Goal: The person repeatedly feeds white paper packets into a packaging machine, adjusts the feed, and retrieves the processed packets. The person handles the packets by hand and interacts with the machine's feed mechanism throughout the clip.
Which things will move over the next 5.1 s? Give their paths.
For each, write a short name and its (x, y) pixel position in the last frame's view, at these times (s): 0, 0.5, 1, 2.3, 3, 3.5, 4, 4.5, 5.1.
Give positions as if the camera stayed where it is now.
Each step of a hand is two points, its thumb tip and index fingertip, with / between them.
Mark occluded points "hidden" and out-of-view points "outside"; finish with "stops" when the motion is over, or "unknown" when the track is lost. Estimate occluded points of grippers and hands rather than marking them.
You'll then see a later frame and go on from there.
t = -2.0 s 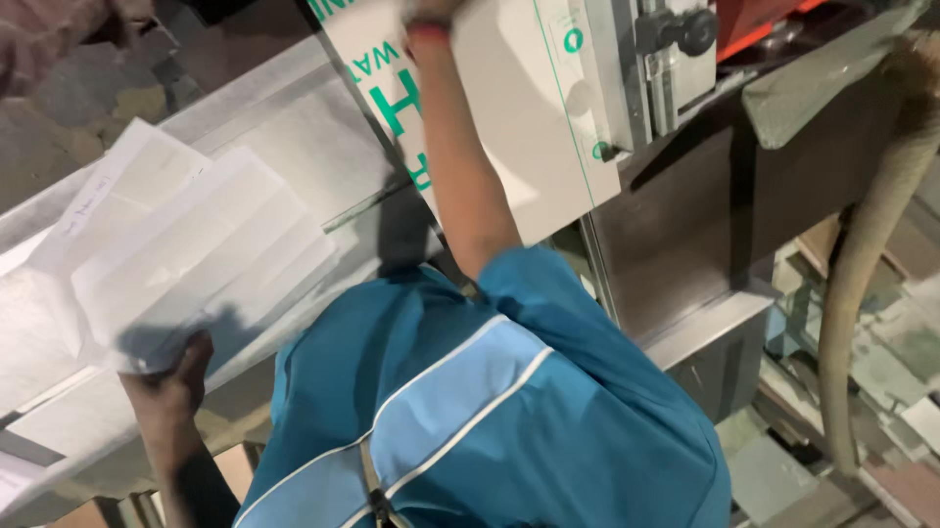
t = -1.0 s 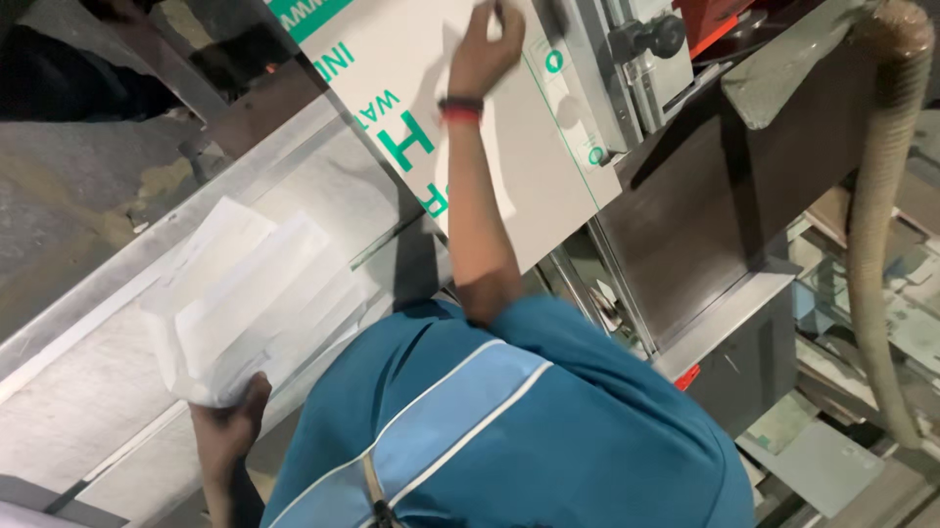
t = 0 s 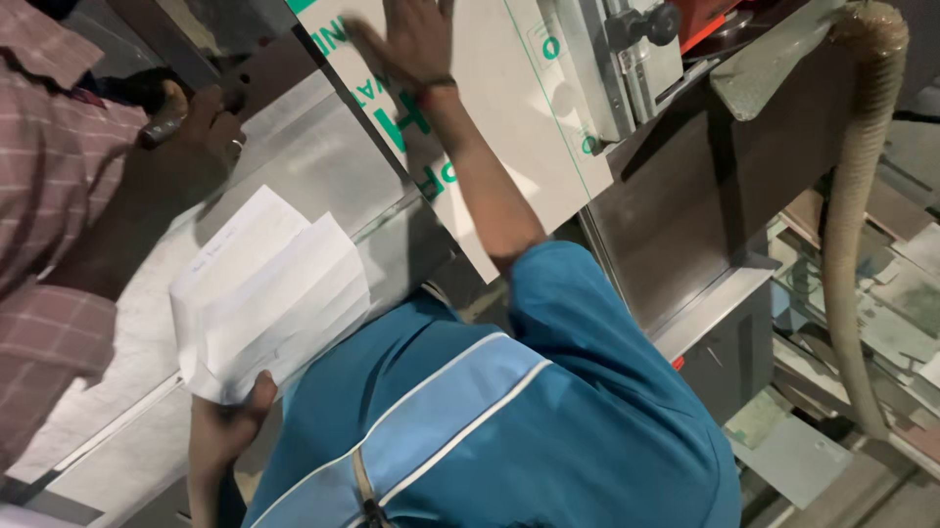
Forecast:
bunch of white label backing sheets: (269, 296) (269, 299) (265, 339) (434, 357) (456, 387) (428, 451) (412, 466) (410, 453) (411, 468)
small white sticker label: hidden hidden hidden hidden (414, 411) (384, 453) (368, 463) (372, 452) (377, 463)
left hand: (268, 379)/(248, 349) (273, 391)/(260, 361) (268, 420)/(250, 388) (393, 408)/(392, 367) (421, 431)/(418, 392) (363, 482)/(378, 451) (363, 514)/(369, 483) (368, 502)/(372, 475) (379, 510)/(381, 480)
right hand: (348, 34)/outside (351, 33)/outside (383, 38)/outside (587, 376)/(585, 364) (548, 436)/(550, 389) (490, 468)/(495, 434) (472, 478)/(474, 446) (471, 462)/(476, 423) (476, 469)/(480, 427)

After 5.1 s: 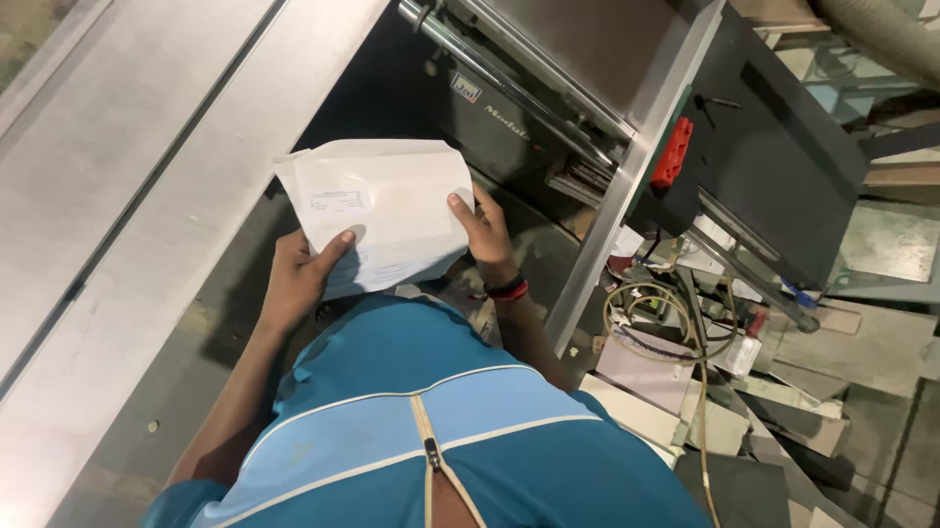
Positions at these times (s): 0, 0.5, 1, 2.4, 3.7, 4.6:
bunch of white label backing sheets: (379, 210) (370, 210) (374, 212) (373, 201) (332, 200) (456, 210)
small white sticker label: (336, 202) (327, 204) (332, 205) (333, 199) (279, 202) hidden
left hand: (349, 236)/(354, 231) (340, 236)/(342, 234) (347, 239)/(346, 237) (355, 236)/(351, 230) (311, 234)/(284, 227) (446, 225)/(453, 197)
right hand: (452, 197)/(448, 174) (443, 190)/(435, 170) (444, 191)/(434, 176) (444, 182)/(435, 166) (591, 186)/(612, 163) (704, 223)/(684, 221)

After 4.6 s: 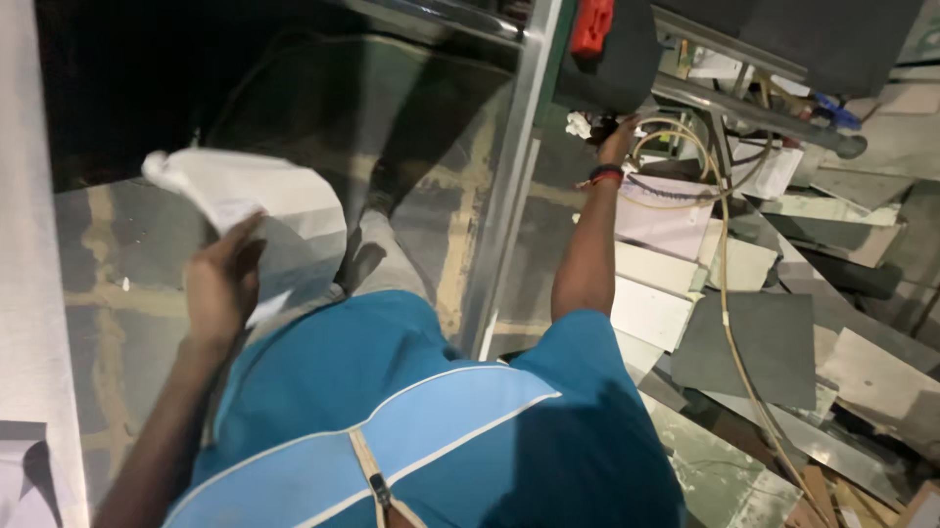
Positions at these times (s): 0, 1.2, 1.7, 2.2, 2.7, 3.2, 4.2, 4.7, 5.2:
bunch of white label backing sheets: (264, 220) (393, 344) (440, 314) (456, 216) (440, 171) (410, 217) (305, 186) stops
aluminium saw fence with red clamp: (555, 26) (555, 26) (555, 26) (555, 26) (572, 17) outside (454, 10) (459, 39) (458, 50)
left hand: (260, 245)/(248, 207) (397, 333)/(416, 321) (463, 309)/(476, 289) (486, 215)/(479, 237) (481, 193)/(465, 217) (471, 238)/(453, 236) (360, 214)/(355, 219) stops
right hand: (667, 80)/(645, 71) (488, 460)/(506, 437) (618, 406)/(626, 392) (686, 236)/(680, 219) (627, 12)/outside (629, 41)/(613, 16) (538, 51)/(540, 20) (534, 68)/(538, 37) (529, 62)/(534, 31)

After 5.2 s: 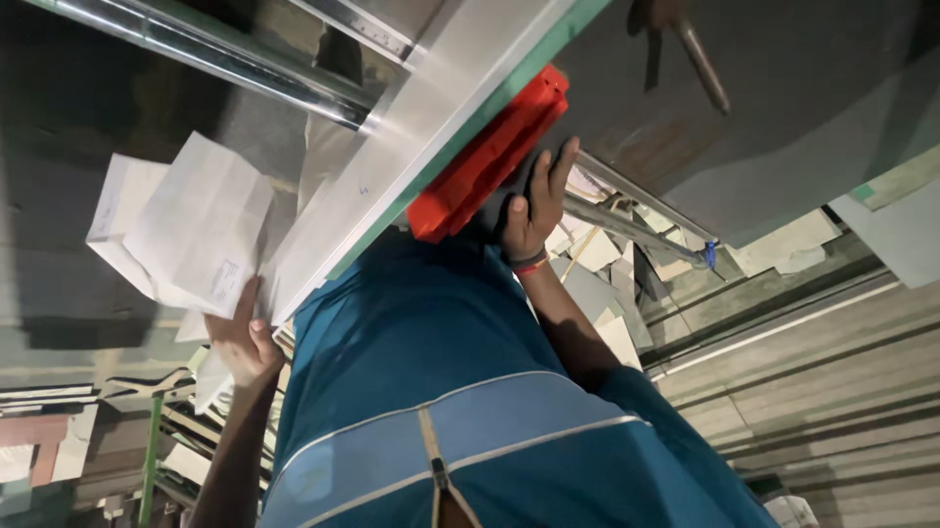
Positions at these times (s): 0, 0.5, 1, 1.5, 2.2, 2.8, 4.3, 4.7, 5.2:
bunch of white label backing sheets: (184, 226) (183, 222) (203, 207) (184, 119) (183, 99) (262, 127) (130, 204) (228, 452) (171, 447)
small white sticker label: (225, 280) (221, 278) (216, 260) (205, 175) (192, 139) (266, 147) hidden hidden (132, 452)
aluminium saw fence with red clamp: (448, 120) (448, 119) (444, 111) (420, 94) stops
left hand: (254, 316)/(256, 277) (249, 312)/(252, 271) (241, 281)/(248, 261) (230, 208)/(243, 187) (229, 178)/(240, 154) (292, 176)/(306, 162) (175, 240)/(171, 215) (195, 469)/(189, 468) (169, 479)/outside
right hand: (520, 195)/(546, 150) (513, 190)/(532, 145) (516, 177)/(537, 133) (587, 211)/(567, 175) (532, 196)/(510, 205) (452, 173)/(436, 171) (528, 137)/(505, 138) (364, 404)/(341, 374) (293, 385)/(258, 388)

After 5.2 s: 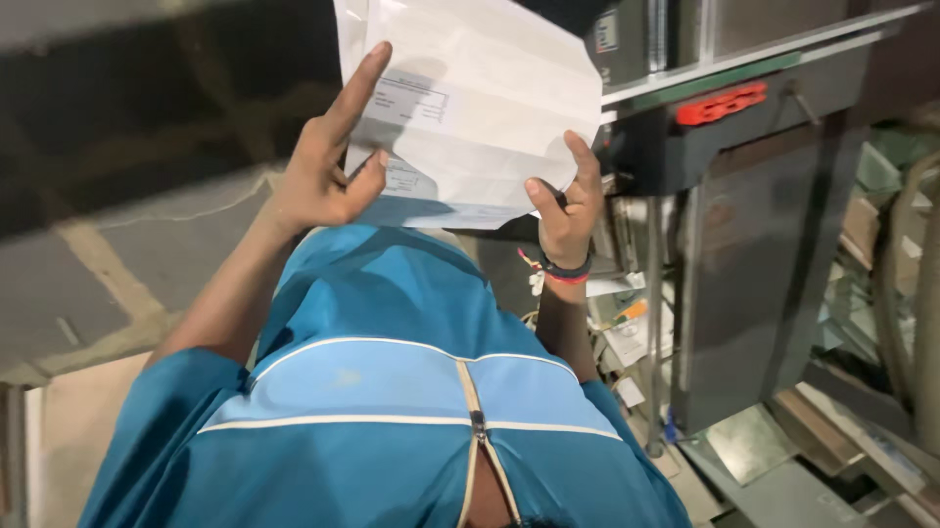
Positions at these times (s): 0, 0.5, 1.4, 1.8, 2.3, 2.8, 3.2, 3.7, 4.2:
bunch of white label backing sheets: (470, 114) (363, 79) (329, 120) (295, 69) (239, 19) (249, 12) (260, 13) (249, 30) (245, 31)
small white sticker label: (410, 100) (298, 62) (276, 96) (239, 25) outside outside outside stops
left hand: (372, 161)/(374, 55) (267, 113)/outside (267, 133)/(267, 103) (220, 60)/(229, 43) outside outside outside stops
right hand: (532, 186)/(565, 136) (444, 160)/(479, 104) (422, 173)/(435, 126) (385, 126)/(400, 89) (322, 101)/(345, 76) (322, 108)/(348, 87) (322, 116)/(351, 100) stops

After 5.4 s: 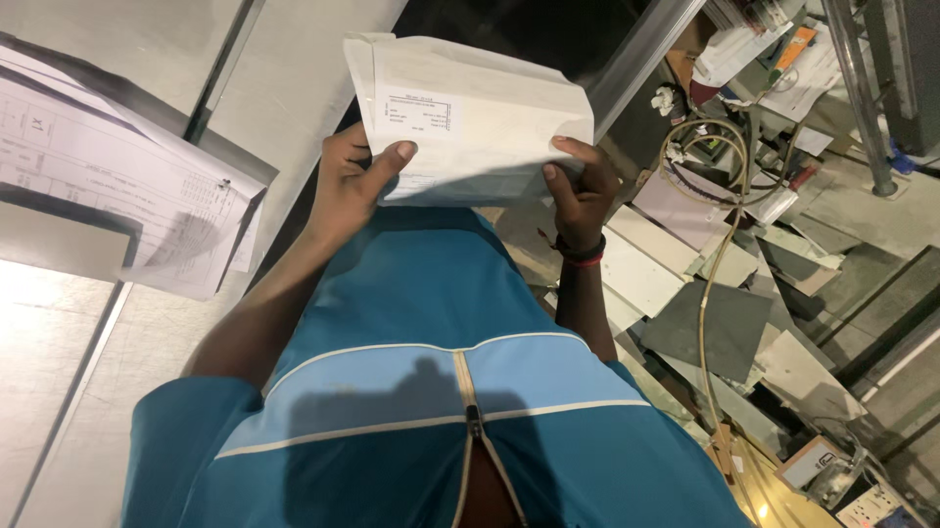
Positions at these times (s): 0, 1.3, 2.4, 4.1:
bunch of white label backing sheets: (467, 122) (470, 78) (498, 55) outside
small white sticker label: (417, 113) (441, 83) (463, 56) outside
left hand: (410, 146)/(419, 136) (430, 120)/(441, 120) (448, 97)/(432, 110) outside
right hand: (547, 167)/(559, 146) (437, 124)/(454, 80) (464, 84)/(475, 55) outside

